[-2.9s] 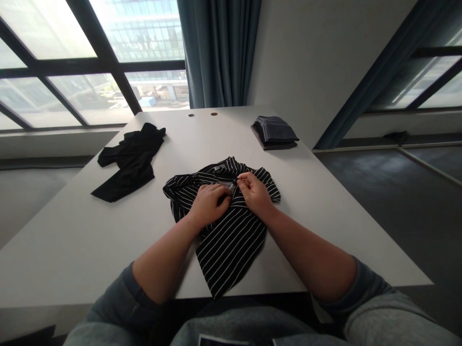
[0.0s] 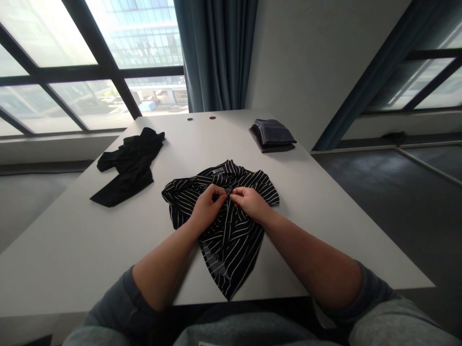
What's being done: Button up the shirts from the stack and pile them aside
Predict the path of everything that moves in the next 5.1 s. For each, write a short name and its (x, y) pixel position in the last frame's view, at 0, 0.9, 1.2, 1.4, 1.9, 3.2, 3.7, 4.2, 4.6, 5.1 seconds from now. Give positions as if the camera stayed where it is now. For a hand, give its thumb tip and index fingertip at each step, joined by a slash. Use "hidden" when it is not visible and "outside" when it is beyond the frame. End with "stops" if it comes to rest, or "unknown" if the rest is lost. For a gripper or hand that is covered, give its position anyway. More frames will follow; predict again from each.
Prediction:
black shirt with white stripes: (225, 219) (224, 219) (224, 215) (223, 216) (221, 220) (212, 233) (119, 147) (119, 161) (118, 170) (118, 170)
left hand: (225, 196)/(224, 196) (228, 205)/(228, 205) (223, 193)/(220, 194) (220, 202)/(218, 204) (204, 233)/(202, 221) (210, 183)/(209, 183) (117, 108)/(112, 103) unknown
right hand: (228, 196)/(230, 202) (242, 175)/(246, 177) (241, 179)/(240, 177) (237, 191)/(236, 184) (244, 194)/(241, 186) (219, 201)/(212, 189) (230, 194)/(224, 193) (239, 182)/(233, 183) (264, 147)/(268, 142) (275, 140)/(276, 140)

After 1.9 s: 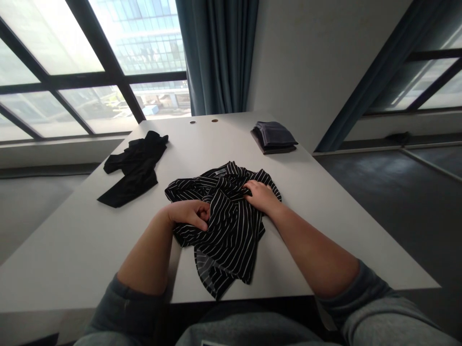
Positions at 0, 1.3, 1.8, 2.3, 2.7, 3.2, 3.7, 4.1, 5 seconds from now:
black shirt with white stripes: (224, 219) (215, 232) (126, 149) (125, 162) (125, 171) stops
dark purple-gray shirt: (275, 134) (275, 134) (275, 134) (275, 134) (275, 134) (275, 132) (259, 139) (230, 151) (211, 228)
left hand: (208, 232)/(205, 220) (213, 184)/(212, 184) (125, 112)/(120, 108) unknown
right hand: (247, 195)/(243, 187) (222, 201)/(215, 189) (233, 195)/(227, 194) (241, 183)/(235, 183) (266, 149)/(270, 144) (277, 142)/(277, 141) unknown

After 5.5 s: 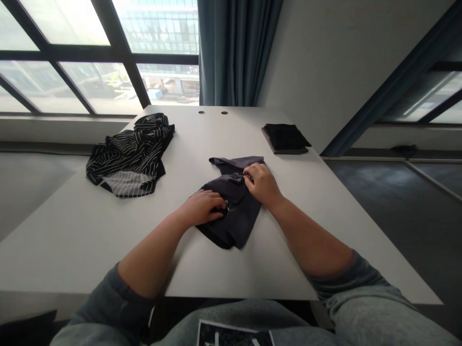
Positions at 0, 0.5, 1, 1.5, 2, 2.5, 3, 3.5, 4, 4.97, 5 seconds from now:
dark purple-gray shirt: (232, 200) (234, 199) (234, 200) (234, 200) (233, 203) (232, 204) (232, 206) (231, 207) (231, 208) stops
left hand: (219, 214)/(225, 207) (219, 206)/(224, 206) (225, 204)/(223, 206) (227, 203)/(228, 201) (218, 202)/(217, 200) (225, 208)/(227, 208) (227, 204)/(224, 204) (221, 202)/(225, 198) (225, 201)/(226, 203) (213, 192)/(212, 190) (212, 191)/(212, 188)
right hand: (243, 179)/(240, 179) (238, 223)/(238, 228) (231, 208)/(230, 204) (236, 206)/(231, 201) (242, 211)/(238, 209) (240, 208)/(236, 210) (231, 209)/(230, 206) (236, 211)/(232, 208) (239, 207)/(240, 213) (235, 205)/(235, 207) (236, 202)/(236, 205)

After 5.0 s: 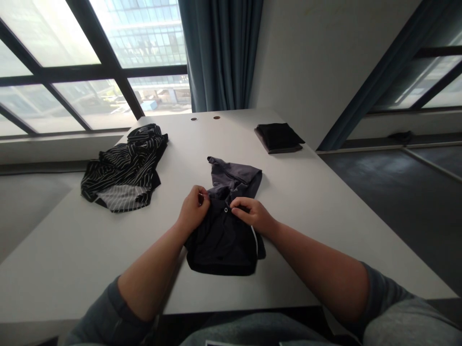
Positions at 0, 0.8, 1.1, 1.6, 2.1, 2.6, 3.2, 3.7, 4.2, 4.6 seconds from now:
dark purple-gray shirt: (226, 217) (223, 216) (191, 158) (149, 149) (138, 156) stops
plain black shirt: (279, 136) (279, 136) (279, 136) (279, 136) (279, 136) (278, 134) (232, 175) (234, 193) (240, 229) (239, 234)
left hand: (208, 197)/(207, 195) (226, 194)/(230, 183) (187, 135)/(191, 123) (150, 156)/(138, 142) (207, 205)/(214, 195) (209, 203)/(216, 193) (205, 205)/(210, 187) (181, 166)/(180, 149) (222, 202)/(219, 186) (212, 188)/(214, 187)
right hand: (232, 208)/(232, 211) (243, 194)/(234, 182) (243, 195)/(235, 184) (242, 196)/(235, 191) (267, 149)/(272, 141) (280, 140)/(279, 140) (236, 196)/(232, 198) (265, 112)/(257, 125) (244, 187)/(236, 175) (236, 181)/(231, 172)

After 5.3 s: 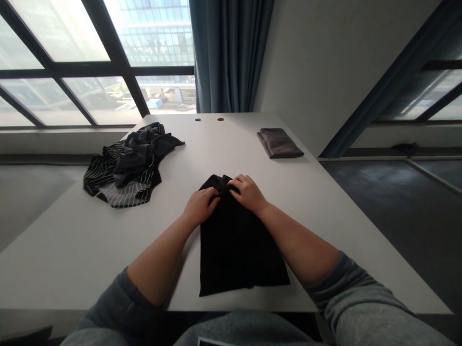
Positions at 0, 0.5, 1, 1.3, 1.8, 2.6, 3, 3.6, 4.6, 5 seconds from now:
plain black shirt: (237, 240) (242, 248) (241, 253) (241, 254) (241, 251) stops
left hand: (218, 198)/(218, 197) (214, 193)/(206, 195) (223, 200)/(220, 201) (225, 203)/(222, 204) (223, 198)/(224, 195) (220, 197)/(220, 194) (225, 204)/(227, 202) (210, 195)/(215, 194) (218, 194)/(212, 196) (219, 194)/(217, 197)
right hand: (231, 190)/(227, 186) (231, 188)/(227, 189) (230, 189)/(226, 190) (231, 191)/(225, 193) (233, 192)/(230, 193) (228, 197)/(223, 197) (226, 195)/(226, 193) (230, 185)/(234, 185) (224, 195)/(225, 186) (227, 194)/(224, 192)

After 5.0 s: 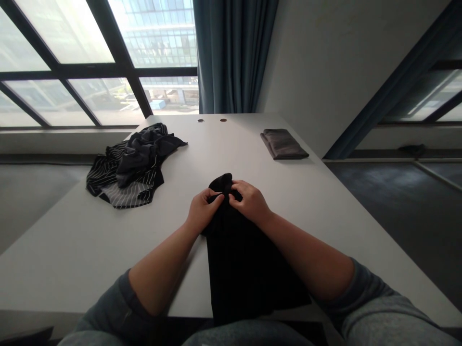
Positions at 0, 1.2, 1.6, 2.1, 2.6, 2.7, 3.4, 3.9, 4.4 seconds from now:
right hand: (231, 196)/(228, 194) (231, 198)/(234, 195) (230, 197)/(235, 195) (236, 190)/(241, 190) (233, 185)/(240, 185) (230, 188)/(237, 187) (231, 200)/(230, 200) (230, 201)/(231, 203) (233, 194)/(236, 195)

